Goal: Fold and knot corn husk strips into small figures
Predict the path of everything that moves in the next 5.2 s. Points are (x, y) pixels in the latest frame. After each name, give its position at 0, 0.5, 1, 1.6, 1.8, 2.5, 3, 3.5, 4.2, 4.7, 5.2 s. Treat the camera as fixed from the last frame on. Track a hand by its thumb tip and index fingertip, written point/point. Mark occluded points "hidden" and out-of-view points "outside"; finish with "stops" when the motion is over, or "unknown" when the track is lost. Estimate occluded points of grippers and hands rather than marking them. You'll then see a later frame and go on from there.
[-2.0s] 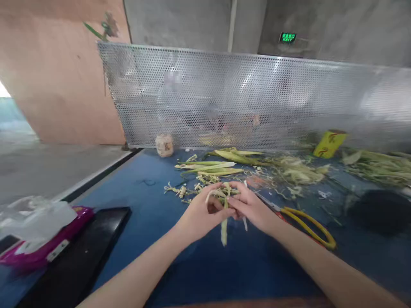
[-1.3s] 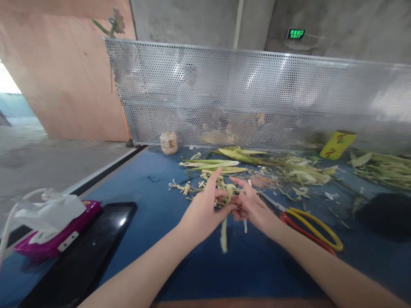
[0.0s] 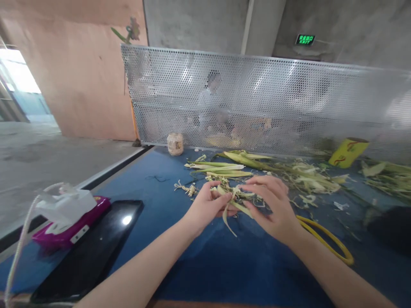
knotted pale green corn husk strips: (232, 198) (232, 198) (233, 196) (233, 200) (233, 199) (234, 200) (233, 199) (235, 198) (235, 196) (235, 201) (238, 206)
left hand: (233, 193)/(224, 184) (234, 197)/(220, 179) (235, 196)/(219, 175) (233, 203)/(222, 176) (233, 203)/(222, 177) (235, 203)/(225, 180) (237, 202)/(225, 183) (238, 206)/(228, 184) (239, 203)/(231, 183) (242, 213)/(233, 188) (242, 204)/(231, 178)
right hand: (247, 201)/(240, 191) (238, 209)/(233, 214) (241, 199)/(244, 204) (235, 198)/(239, 203) (236, 199)/(238, 203) (234, 201)/(237, 203) (238, 201)/(239, 192) (239, 202)/(240, 207) (240, 196)/(239, 194) (239, 205)/(238, 209) (238, 207)/(239, 195)

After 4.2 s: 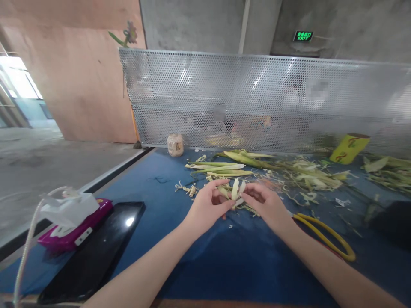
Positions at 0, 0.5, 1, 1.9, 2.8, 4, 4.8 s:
knotted pale green corn husk strips: (235, 195) (236, 200) (239, 205) (236, 206) (236, 204) (236, 196) (229, 187)
left hand: (239, 202)/(231, 183) (242, 212)/(233, 188) (242, 203)/(231, 178) (240, 218)/(226, 182) (244, 218)/(229, 183) (233, 193)/(223, 181) (222, 184)/(216, 175)
right hand: (240, 195)/(239, 193) (239, 204)/(239, 208) (238, 206)/(239, 194) (244, 213)/(252, 219) (249, 219)/(255, 225) (232, 210)/(230, 202) (243, 203)/(254, 213)

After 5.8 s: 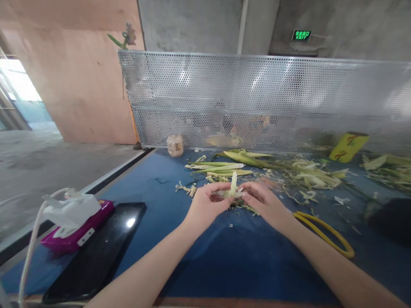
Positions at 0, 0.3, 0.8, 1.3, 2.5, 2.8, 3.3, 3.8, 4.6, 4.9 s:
knotted pale green corn husk strips: (232, 192) (233, 193) (235, 196) (240, 202) (243, 199) (243, 202) (246, 192) (247, 199) (236, 202) (235, 202)
left hand: (237, 199)/(234, 187) (237, 202)/(234, 190) (234, 205)/(240, 195) (242, 209)/(243, 203) (234, 200)/(219, 175) (237, 202)/(221, 176) (231, 190)/(212, 172) (253, 215)/(222, 183) (248, 211)/(235, 174) (243, 207)/(232, 176)
right hand: (241, 194)/(238, 194) (239, 199)/(247, 212) (245, 197)/(246, 204) (242, 195)/(248, 205) (238, 203)/(232, 200) (235, 207)/(232, 202) (244, 192)/(242, 192) (242, 195)/(242, 195) (239, 202)/(237, 195) (240, 200)/(241, 197)

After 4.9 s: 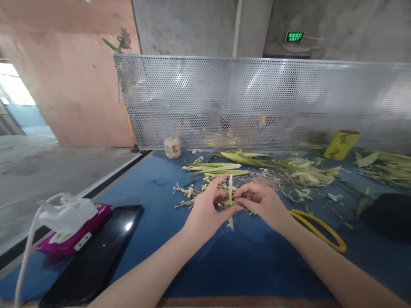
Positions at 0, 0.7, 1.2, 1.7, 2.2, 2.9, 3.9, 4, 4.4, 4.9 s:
knotted pale green corn husk strips: (231, 202) (230, 199) (234, 198) (237, 205) (233, 201) (234, 203) (235, 203) (238, 199) stops
left hand: (239, 207)/(227, 177) (234, 203)/(227, 181) (233, 200)/(222, 173) (238, 205)/(226, 177) (237, 206)/(217, 174) (230, 211)/(210, 167) (235, 207)/(216, 173) (223, 185)/(214, 174) (238, 212)/(218, 182) (244, 227)/(237, 197)
right hand: (236, 200)/(236, 197) (243, 198)/(256, 195) (245, 194)/(253, 193) (244, 193)/(250, 193) (246, 187)/(254, 189) (232, 210)/(230, 206) (235, 204)/(239, 207) (235, 200)/(238, 199) (234, 199)/(235, 194) (236, 196)/(238, 197)

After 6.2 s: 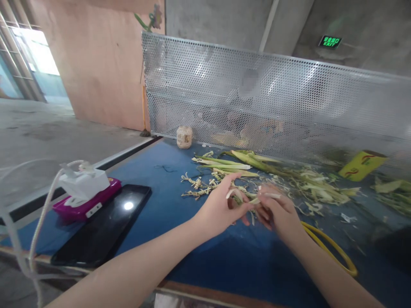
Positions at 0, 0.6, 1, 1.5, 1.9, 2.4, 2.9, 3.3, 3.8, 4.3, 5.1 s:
left hand: (254, 205)/(245, 176) (255, 214)/(252, 190) (244, 189)/(238, 169) (245, 191)/(236, 167) (240, 191)/(235, 167) (251, 200)/(235, 166) (251, 199)/(245, 172) (248, 193)/(243, 172) (246, 196)/(248, 174) (250, 200)/(223, 159) (252, 209)/(234, 179)
right hand: (256, 193)/(264, 209) (268, 197)/(281, 217) (248, 199)/(249, 198) (248, 189)/(246, 191) (254, 186)/(248, 188) (248, 196)/(251, 212) (253, 200)/(268, 221) (251, 201)/(259, 220) (245, 201)/(248, 217) (247, 199)/(242, 199) (247, 191)/(245, 199)

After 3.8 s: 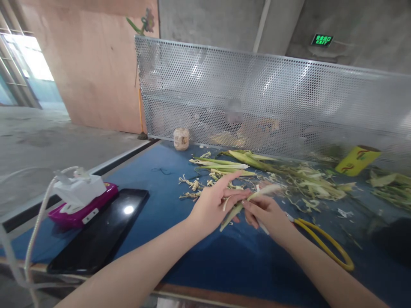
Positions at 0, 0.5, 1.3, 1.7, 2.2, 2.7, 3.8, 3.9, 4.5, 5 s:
knotted pale green corn husk strips: (243, 202) (245, 200) (244, 199) (240, 200) (237, 204) (240, 200) (235, 195) (236, 198) (235, 193) (238, 194)
left hand: (242, 195)/(244, 173) (246, 200)/(219, 160) (249, 209)/(231, 179) (234, 182)/(232, 178) (248, 201)/(246, 192) (246, 194)/(245, 182) (240, 192)/(232, 185) (241, 196)/(231, 187) (238, 200)/(235, 181) (244, 198)/(233, 177)
right hand: (241, 201)/(245, 216) (243, 199)/(239, 198) (243, 190)/(242, 199) (245, 197)/(239, 201) (246, 201)/(240, 189) (245, 202)/(244, 199) (245, 207)/(236, 206) (243, 208)/(236, 208) (244, 197)/(242, 199) (242, 199)/(247, 191)

